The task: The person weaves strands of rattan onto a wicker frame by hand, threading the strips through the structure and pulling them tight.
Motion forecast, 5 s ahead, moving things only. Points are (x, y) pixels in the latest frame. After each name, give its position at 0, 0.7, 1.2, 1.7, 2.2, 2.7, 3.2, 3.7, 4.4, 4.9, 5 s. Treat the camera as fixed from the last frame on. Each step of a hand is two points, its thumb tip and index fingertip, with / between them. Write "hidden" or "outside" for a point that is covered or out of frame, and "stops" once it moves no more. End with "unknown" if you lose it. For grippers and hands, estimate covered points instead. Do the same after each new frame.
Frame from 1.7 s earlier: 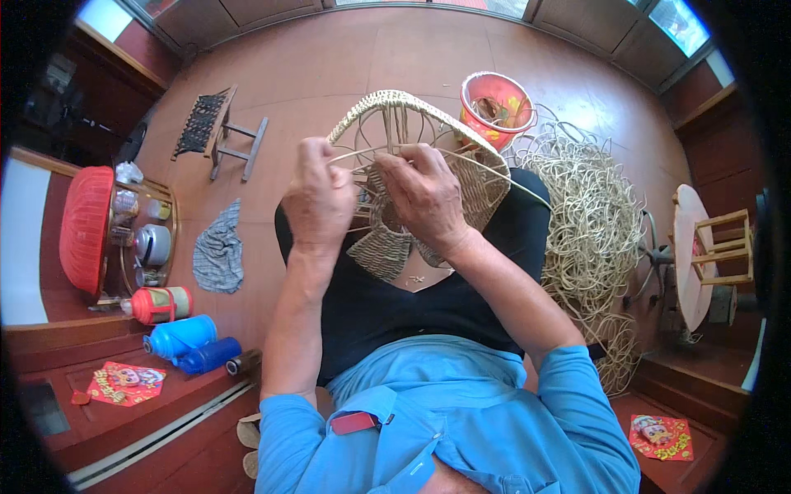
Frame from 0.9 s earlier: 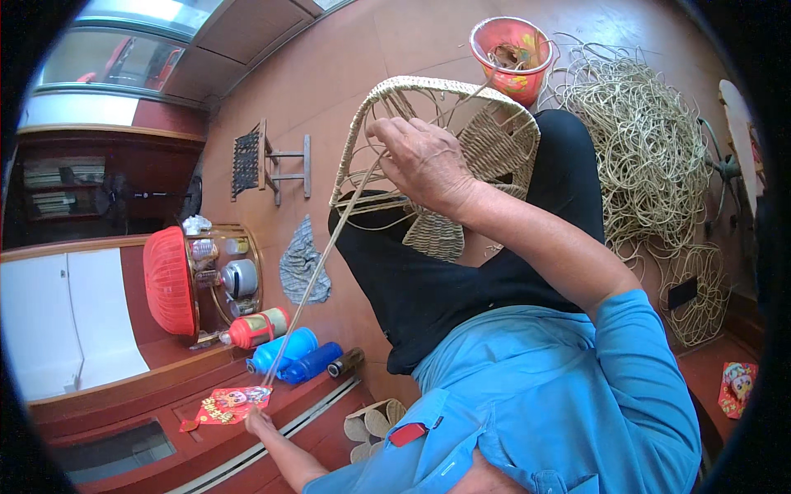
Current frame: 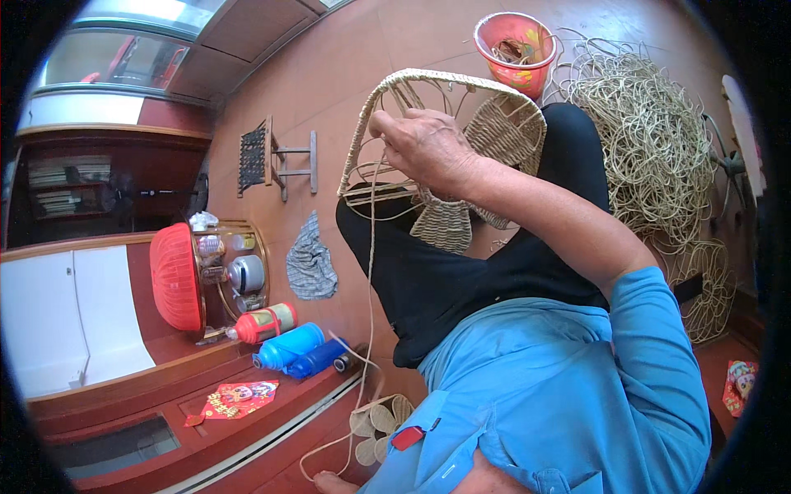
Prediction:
long rattan strand: (371, 309) (341, 232) (381, 142) (419, 77) (407, 47) (405, 52) (398, 58) (480, 94) (620, 141) (628, 151) (629, 159)
left hand: (319, 459)/(324, 460) (332, 304)/(329, 302) (387, 174)/(383, 163) (407, 142)/(406, 137) (411, 126)/(408, 124) (423, 137)/(421, 130) (424, 135)/(419, 132) (442, 125)/(437, 117) (459, 113)/(451, 111) (460, 119)/(448, 108) (456, 116)/(446, 107)
right hand: (390, 143)/(382, 129) (380, 144)/(357, 102) (399, 139)/(399, 131) (457, 76)/(457, 71) (454, 98)/(457, 82) (440, 116)/(418, 71) (435, 122)/(420, 65) (529, 83)/(521, 53) unknown

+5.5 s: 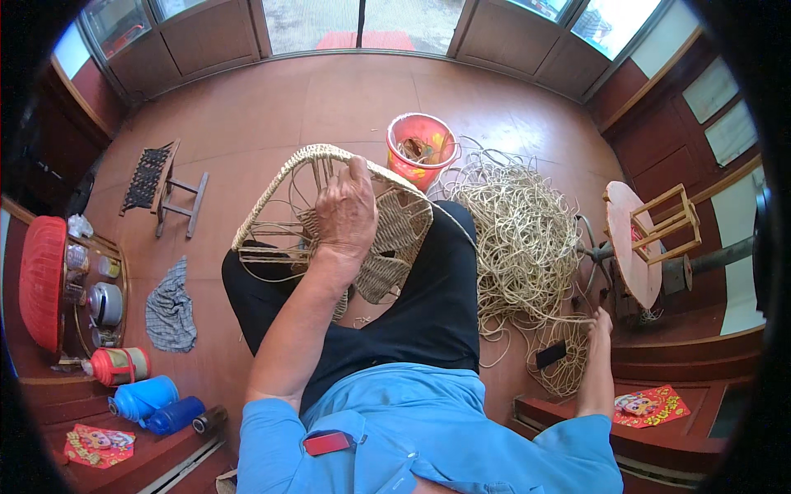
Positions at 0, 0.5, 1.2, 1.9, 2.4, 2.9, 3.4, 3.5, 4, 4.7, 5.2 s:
long rattan strand: (460, 226) (399, 191) (254, 241) (309, 318) (363, 291) (361, 200) (366, 199) (367, 200) (282, 327) (340, 216) (346, 207)
left hand: (360, 184)/(357, 172) (358, 185)/(348, 187) (141, 309)/(136, 306) (219, 449)/(224, 455) (323, 332)/(325, 315) (350, 190)/(347, 180) (351, 192)/(350, 184) (350, 197)/(349, 189) (367, 188)/(354, 174) (309, 191)/(307, 187) (308, 123)/(308, 117)
right hand: (599, 305)/(597, 309) (449, 213)/(451, 190) (363, 200)/(368, 199) (367, 195)/(371, 194) (365, 193)/(369, 194) (365, 201)/(363, 196) (366, 205)/(369, 201) (366, 208)/(371, 200) (365, 207)/(370, 196) (355, 213)/(353, 197) (331, 235)/(334, 193)

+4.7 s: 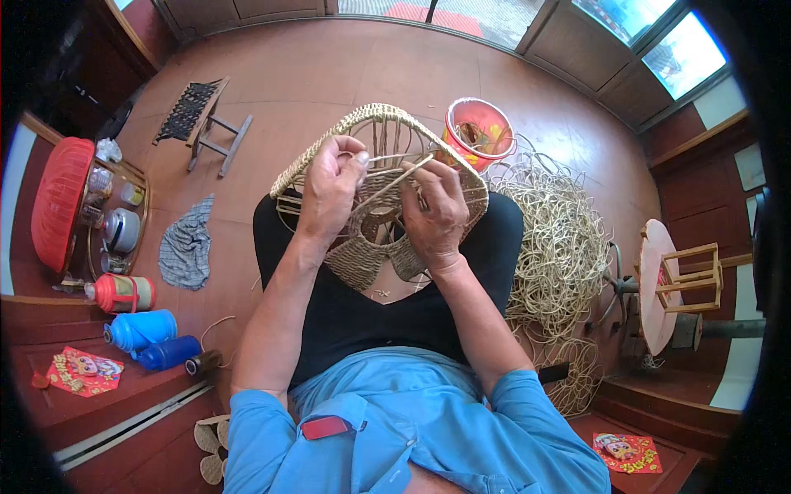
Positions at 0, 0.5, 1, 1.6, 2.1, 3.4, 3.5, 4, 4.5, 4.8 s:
long rattan strand: (393, 184) (403, 175) (420, 159) (412, 179) (376, 175) (202, 233) (200, 236) (231, 290) (244, 323) (265, 212)
left hand: (367, 151)/(364, 146) (381, 80)/(381, 74) (385, 142)/(377, 133) (336, 155)/(330, 145) (297, 168)/(296, 155) (58, 351)/(65, 360) (57, 357)/(65, 366) (65, 381)/(72, 390) (196, 303)/(190, 298) (255, 247)/(248, 237)
right hand: (408, 184)/(411, 168) (378, 202)/(391, 158) (378, 196)/(387, 158) (379, 190)/(390, 159) (356, 174)/(362, 166) (346, 165)/(357, 165) (348, 164)/(357, 159) (345, 162)/(343, 136) (338, 162)/(340, 110) (340, 162)/(348, 114)

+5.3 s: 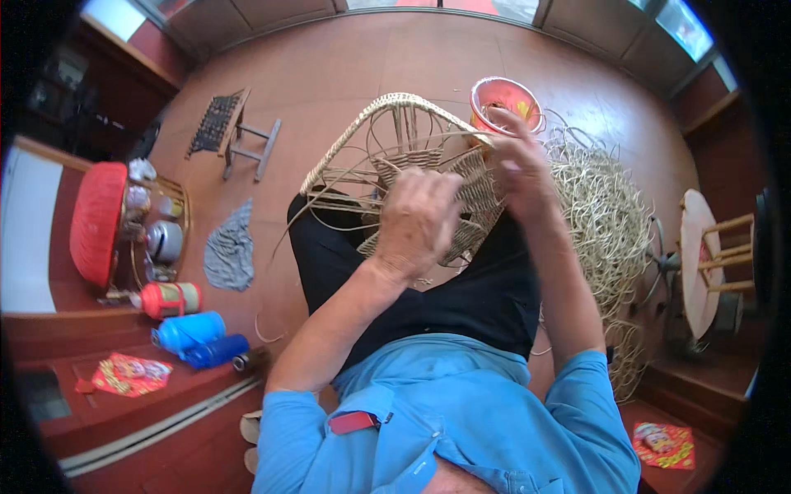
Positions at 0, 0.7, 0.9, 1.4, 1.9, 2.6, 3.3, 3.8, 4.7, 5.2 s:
long rattan strand: (426, 140) (482, 245) (413, 244) (311, 267) (290, 294) (282, 231) (373, 161) (432, 143) (406, 116) (452, 133)
left hand: (452, 201)/(449, 182) (334, 208)/(326, 209) (286, 222)/(275, 224) (197, 260)/(193, 260) (138, 287)/(137, 289) (278, 268)/(277, 262) (354, 192)/(355, 185) (396, 157)/(397, 148) (406, 157)/(405, 149) (432, 155)/(435, 144)
right hand: (505, 146)/(496, 116) (636, 301)/(631, 307) (596, 230)/(601, 229) (365, 160)/(378, 149) (364, 152)/(368, 141) (360, 152)/(367, 92) (399, 150)/(399, 137) (467, 122)/(466, 116) (422, 144)/(428, 90) (481, 149)/(474, 119)

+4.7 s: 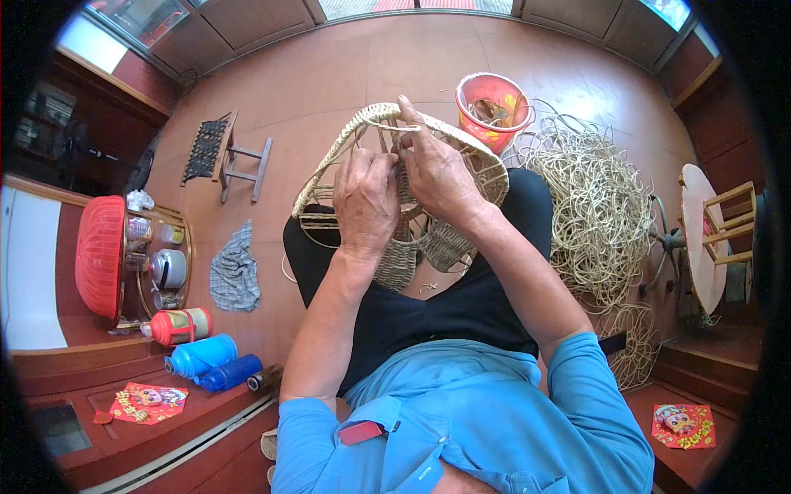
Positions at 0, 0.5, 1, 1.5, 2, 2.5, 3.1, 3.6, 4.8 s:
long rattan strand: (389, 126) (437, 138) (542, 163) (545, 207) (534, 186) (431, 147) (312, 223) (363, 259) (454, 185)
left hand: (393, 168)/(392, 160) (419, 163)/(421, 152) (434, 152)/(431, 150) (432, 145)/(427, 131) (430, 140)/(420, 127) (416, 158)/(406, 157) (165, 308)/(176, 312) (230, 361)/(233, 365) (411, 151)/(412, 145)
right hand: (409, 153)/(409, 97) (468, 151)/(459, 121) (674, 210)/(674, 209) (671, 291)/(671, 301) (609, 216)/(615, 199) (432, 178)/(431, 158) (433, 154)/(436, 148) (435, 153)/(436, 147) (427, 154)/(431, 148)

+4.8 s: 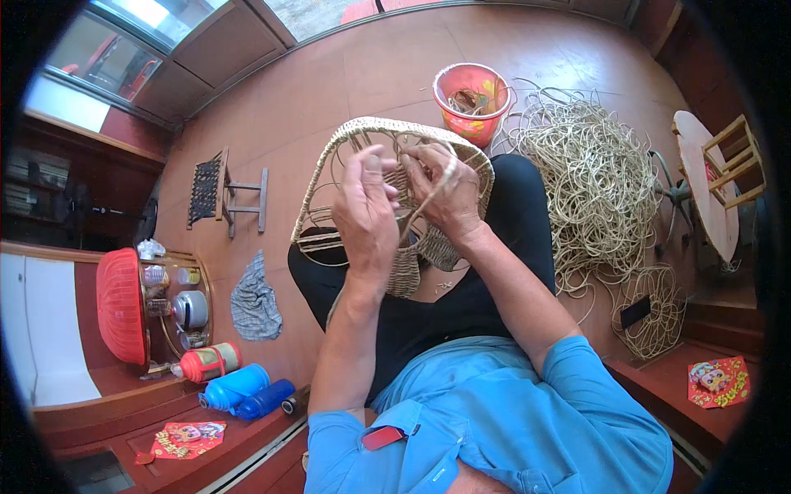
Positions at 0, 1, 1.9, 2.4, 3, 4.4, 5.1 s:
long rattan strand: (439, 185) (386, 188) (391, 164) (402, 160) (391, 187) (301, 220) (295, 252)
left hand: (387, 162)/(389, 156) (345, 181)/(339, 179) (343, 143)/(336, 143) (370, 157)/(355, 149) (317, 190)/(306, 179) (243, 372)/(243, 375) (282, 302)/(284, 298)
right hand: (407, 160)/(410, 153) (400, 189)/(388, 169) (380, 209)/(377, 166) (386, 202)/(375, 168) (384, 199)/(376, 168) (337, 181)/(310, 144) (330, 185)/(321, 136)

